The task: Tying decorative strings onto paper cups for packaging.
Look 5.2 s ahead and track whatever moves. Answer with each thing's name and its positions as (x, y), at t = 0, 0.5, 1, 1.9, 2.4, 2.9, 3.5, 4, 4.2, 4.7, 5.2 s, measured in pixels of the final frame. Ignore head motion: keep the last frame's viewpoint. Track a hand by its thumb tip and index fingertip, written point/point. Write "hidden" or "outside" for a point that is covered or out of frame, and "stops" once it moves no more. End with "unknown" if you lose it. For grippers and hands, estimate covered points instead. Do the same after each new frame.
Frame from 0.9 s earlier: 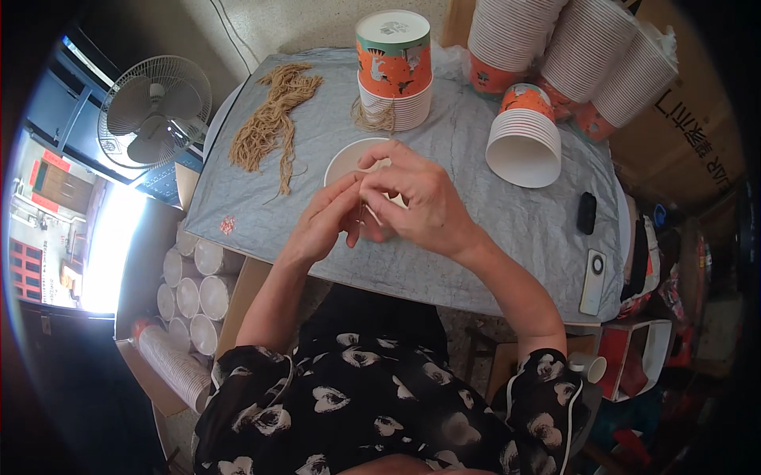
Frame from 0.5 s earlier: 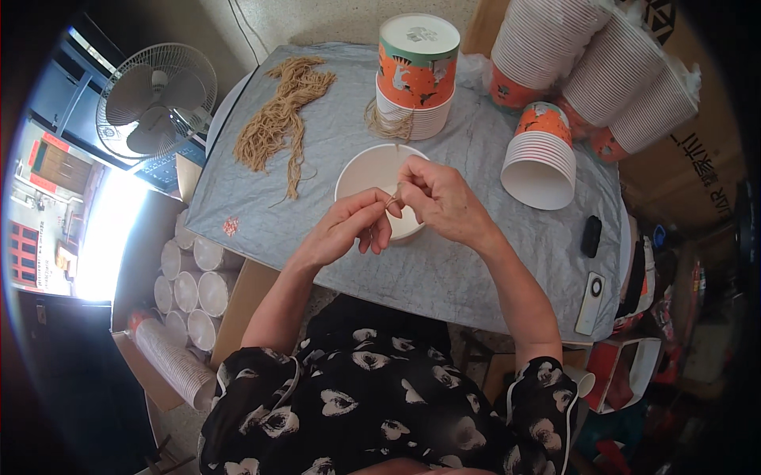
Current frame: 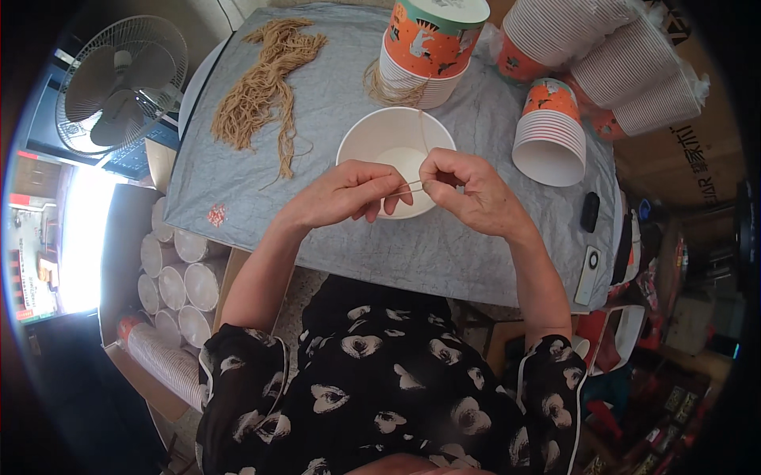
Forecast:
tan twine string: (414, 186) (408, 191) (414, 190) (425, 201) (435, 191) (432, 199) (432, 204) (430, 204) (429, 207) (436, 207) (438, 210)
large paper cup with white interior: (396, 162) (403, 181) (411, 183) (434, 193) (441, 194) (444, 202) stops
left hand: (399, 179)/(405, 205) (393, 197)/(399, 195) (397, 203)/(400, 197) (416, 206)/(416, 195) (416, 200)/(414, 192) (419, 208)/(421, 197) (424, 209)/(420, 199) (418, 212)/(423, 196) (419, 213)/(421, 200) (428, 214)/(429, 205) (429, 215)/(430, 211)
right hand: (429, 187)/(433, 189) (417, 189)/(417, 191) (426, 184)/(423, 188) (429, 193)/(426, 197) (427, 216)/(431, 204) (434, 215)/(436, 208) (436, 211)/(434, 209) (433, 212)/(433, 210) (434, 214)/(433, 212) (440, 209)/(437, 210) (446, 203)/(441, 203)

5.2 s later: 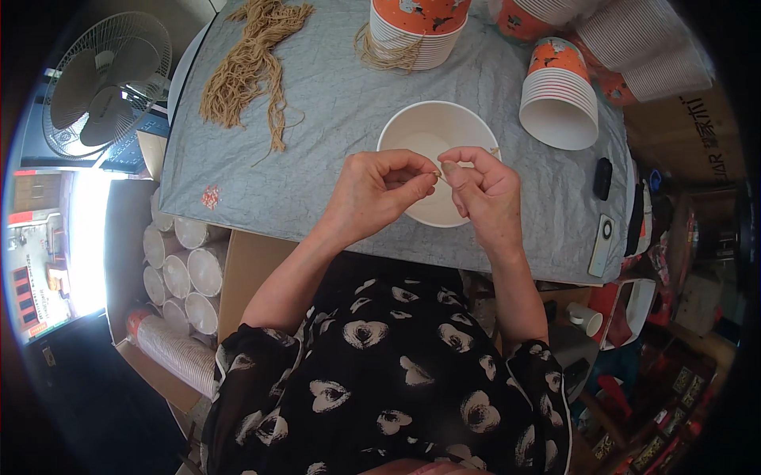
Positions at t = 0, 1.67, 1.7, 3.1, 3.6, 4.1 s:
tan twine string: (440, 173) (437, 182) (437, 182) (443, 177) (451, 163) (462, 159)
left hand: (430, 179)/(432, 175) (433, 184)/(428, 179) (433, 184)/(428, 178) (429, 178)/(434, 160) (437, 171)/(444, 160) (412, 176)/(410, 175)
right hand: (449, 165)/(443, 166) (445, 179)/(441, 177) (445, 180)/(441, 177) (455, 169)/(449, 172) (462, 159)/(459, 160) (501, 150)/(496, 151)

